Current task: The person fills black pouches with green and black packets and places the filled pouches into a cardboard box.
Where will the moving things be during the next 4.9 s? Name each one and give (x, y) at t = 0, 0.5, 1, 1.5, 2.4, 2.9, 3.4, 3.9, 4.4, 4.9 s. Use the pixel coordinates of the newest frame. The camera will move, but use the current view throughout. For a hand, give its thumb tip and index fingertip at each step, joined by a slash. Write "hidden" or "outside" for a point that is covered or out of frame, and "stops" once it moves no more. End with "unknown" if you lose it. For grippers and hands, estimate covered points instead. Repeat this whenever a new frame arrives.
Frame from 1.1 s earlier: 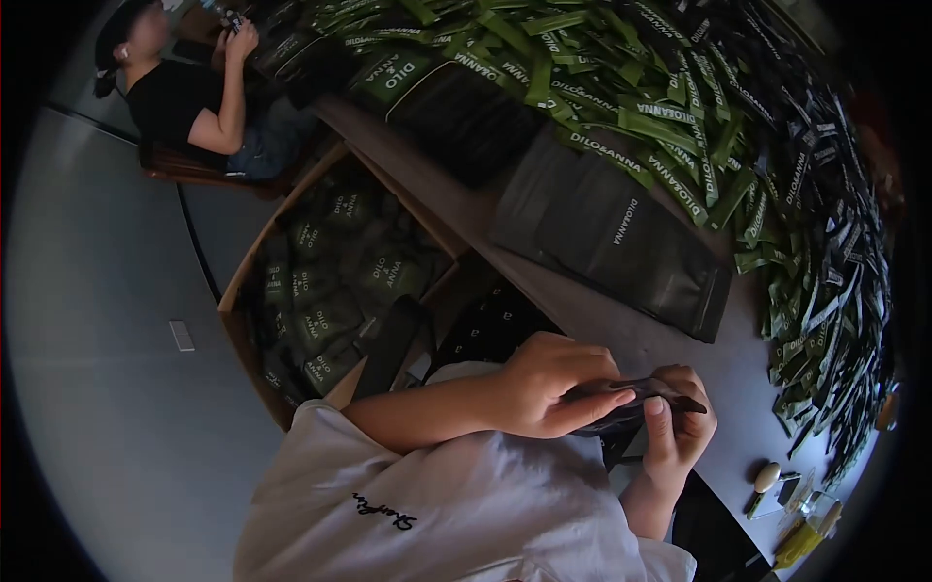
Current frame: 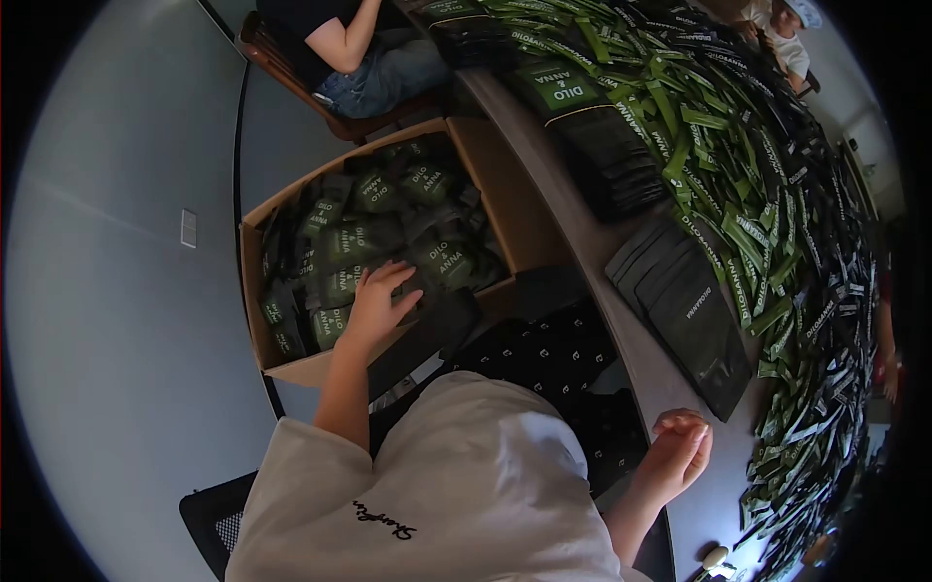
left hand: (418, 295)/(412, 271) (248, 443)/(284, 487) (460, 260)/(455, 226) (397, 284)/(389, 255) (360, 331)/(351, 301) (426, 303)/(418, 269) (402, 310)/(403, 283) (385, 296)/(369, 276) (388, 319)/(373, 290) (428, 236)/(404, 209)
right hand: (701, 428)/(674, 423) (697, 425)/(673, 418) (685, 379)/(674, 374) (687, 288)/(681, 279) (699, 336)/(699, 323) (708, 428)/(709, 421) (696, 379)/(694, 374) (687, 354)/(681, 350) (683, 360)/(678, 358) (695, 404)/(691, 403)

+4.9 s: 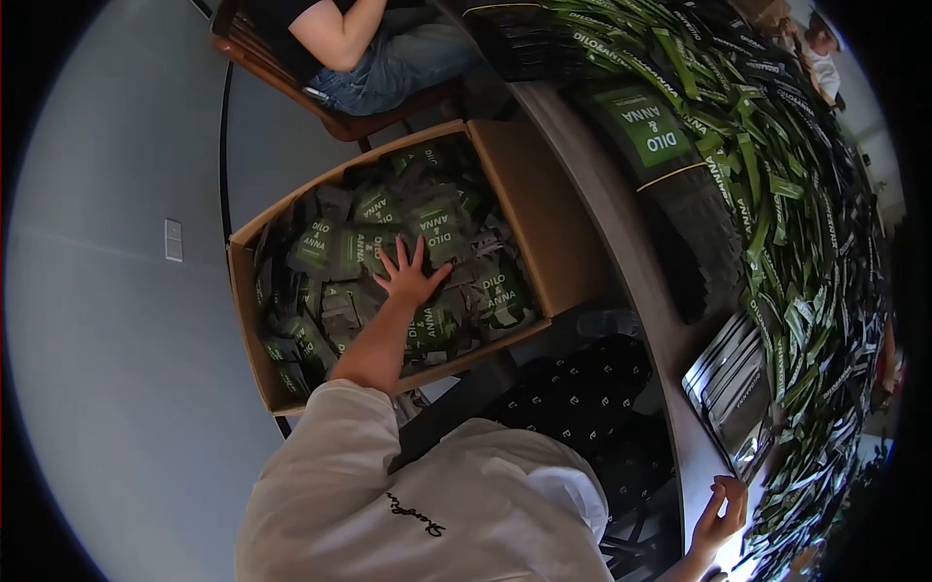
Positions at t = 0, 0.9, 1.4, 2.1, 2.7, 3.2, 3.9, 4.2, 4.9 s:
flat black DILO&ANNA pouch: (740, 403) (740, 403) (740, 403) (740, 403) (738, 423) (732, 460) (698, 512) (703, 520) (710, 512)
bunch of green and black stick packets: hidden hidden (860, 358) (771, 561) (720, 554) (751, 521) (714, 534) (732, 538) (729, 538)
left hand: (451, 271)/(420, 236) (599, 312)/(596, 268) (722, 435)/(744, 427) (726, 442)/(743, 436) (724, 464)/(750, 448) (718, 499)/(728, 504) (689, 533)/(751, 503) (691, 537)/(753, 509) (692, 538)/(761, 481)
right hand: (726, 488)/(722, 485) (802, 441)/(812, 420) (858, 354)/(864, 348) (774, 550)/(780, 550) (724, 541)/(719, 544) (743, 513)/(738, 512) (700, 531)/(713, 521) (718, 529)/(726, 525) (708, 542)/(740, 522)

